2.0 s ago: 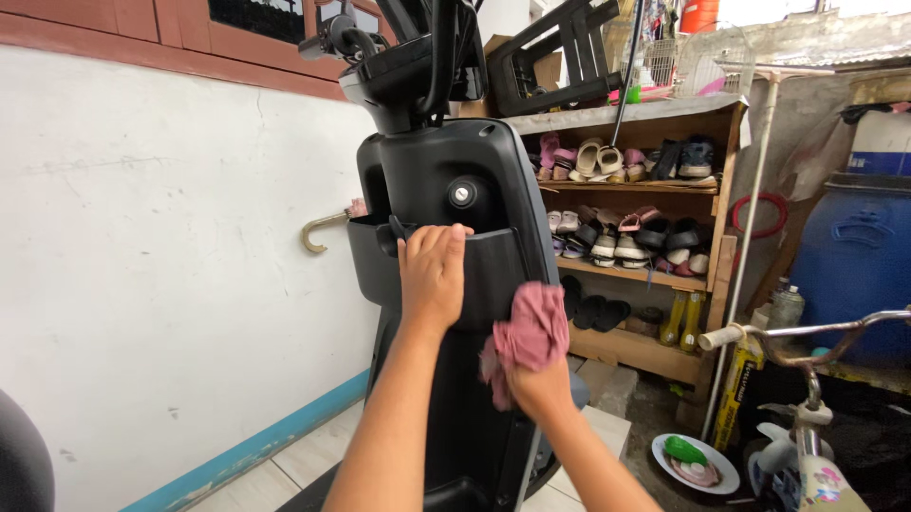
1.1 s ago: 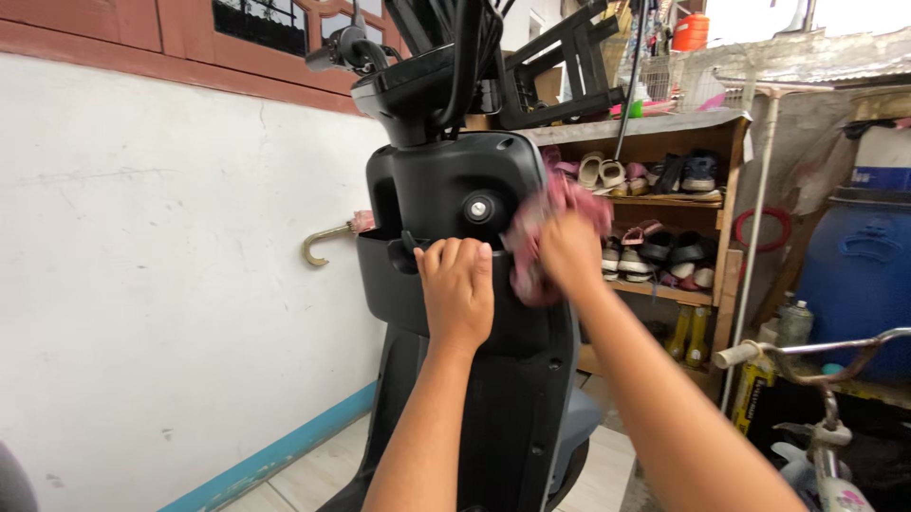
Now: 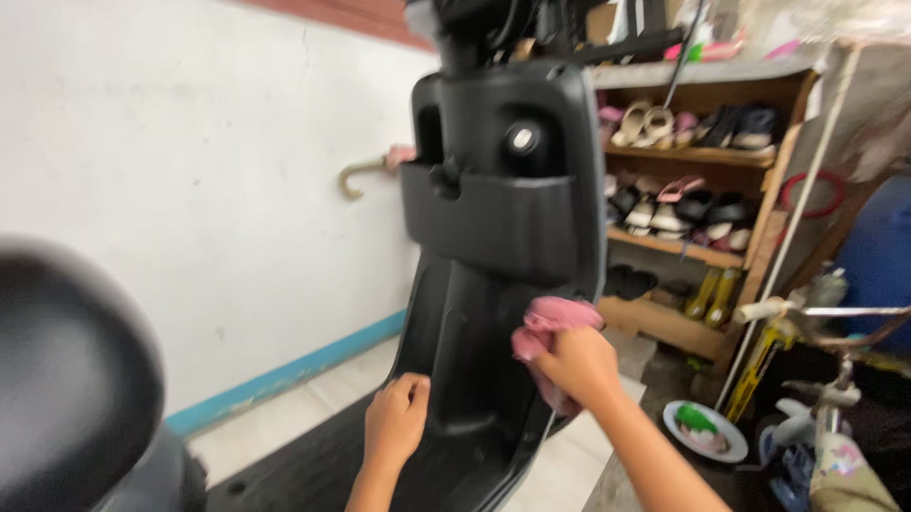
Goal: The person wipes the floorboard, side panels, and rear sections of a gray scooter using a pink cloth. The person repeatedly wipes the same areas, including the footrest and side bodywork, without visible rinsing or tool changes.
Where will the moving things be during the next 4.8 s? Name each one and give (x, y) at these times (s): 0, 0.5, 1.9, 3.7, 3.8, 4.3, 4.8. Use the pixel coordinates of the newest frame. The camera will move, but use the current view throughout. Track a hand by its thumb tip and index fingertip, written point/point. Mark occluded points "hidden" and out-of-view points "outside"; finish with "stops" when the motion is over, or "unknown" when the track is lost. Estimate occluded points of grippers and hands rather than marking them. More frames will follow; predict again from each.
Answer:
pink cloth: (552, 330) (430, 425) (428, 432) (439, 271) (434, 278) (420, 360) (382, 371)
left hand: (426, 380)/(425, 381) (384, 417)/(383, 417) (360, 405)/(370, 411) (397, 410)/(388, 409) (399, 412)/(388, 411) (396, 408)/(389, 411) (355, 398)/(358, 396)
right hand: (530, 348)/(539, 331) (433, 442)/(427, 406) (378, 443)/(376, 419) (420, 282)/(419, 255) (451, 289)/(443, 255) (410, 384)/(419, 370) (378, 358)/(383, 357)

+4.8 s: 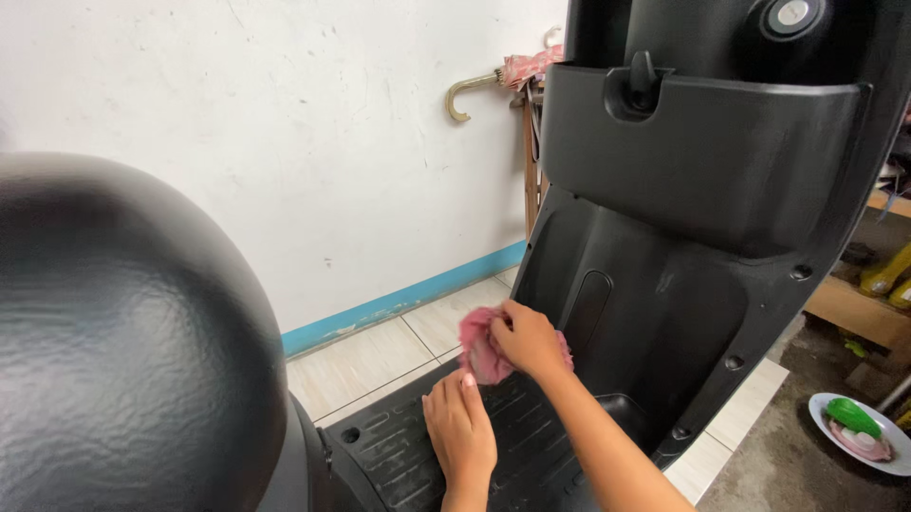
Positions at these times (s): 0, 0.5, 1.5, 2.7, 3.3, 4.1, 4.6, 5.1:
pink cloth: (491, 346) (497, 383) (501, 356) (504, 334) (505, 335) (493, 346) (525, 418) (543, 357)
left hand: (469, 379)/(469, 374) (452, 378)/(451, 364) (457, 376)/(455, 369) (455, 378)/(458, 372) (450, 375)/(456, 365) (440, 375)/(451, 366) (451, 379)/(461, 369) (459, 373)/(473, 372)
right hand: (488, 332)/(491, 329) (466, 413)/(455, 389) (487, 371)/(498, 362) (492, 351)/(502, 345) (497, 348)/(503, 345) (492, 355)/(493, 349) (518, 451)/(515, 429) (496, 371)/(520, 363)

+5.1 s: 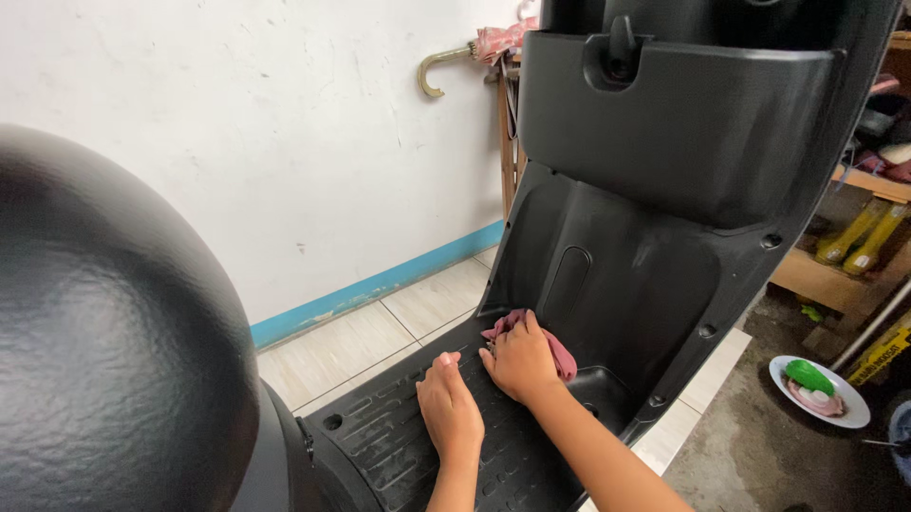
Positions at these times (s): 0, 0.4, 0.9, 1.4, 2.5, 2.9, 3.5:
pink cloth: (530, 338) (527, 387) (593, 306) (565, 386) outside (556, 404) (445, 374)
left hand: (444, 359)/(459, 356) (449, 358)/(462, 356) (451, 356)/(462, 355) (455, 351)/(459, 357) (403, 500)/(421, 468) (420, 510)/(430, 462) (429, 498)/(425, 459)
right hand: (483, 355)/(507, 345) (527, 416)/(528, 392) (596, 324)/(608, 298) (582, 401)/(569, 383) outside (550, 424)/(552, 411) (451, 392)/(459, 385)

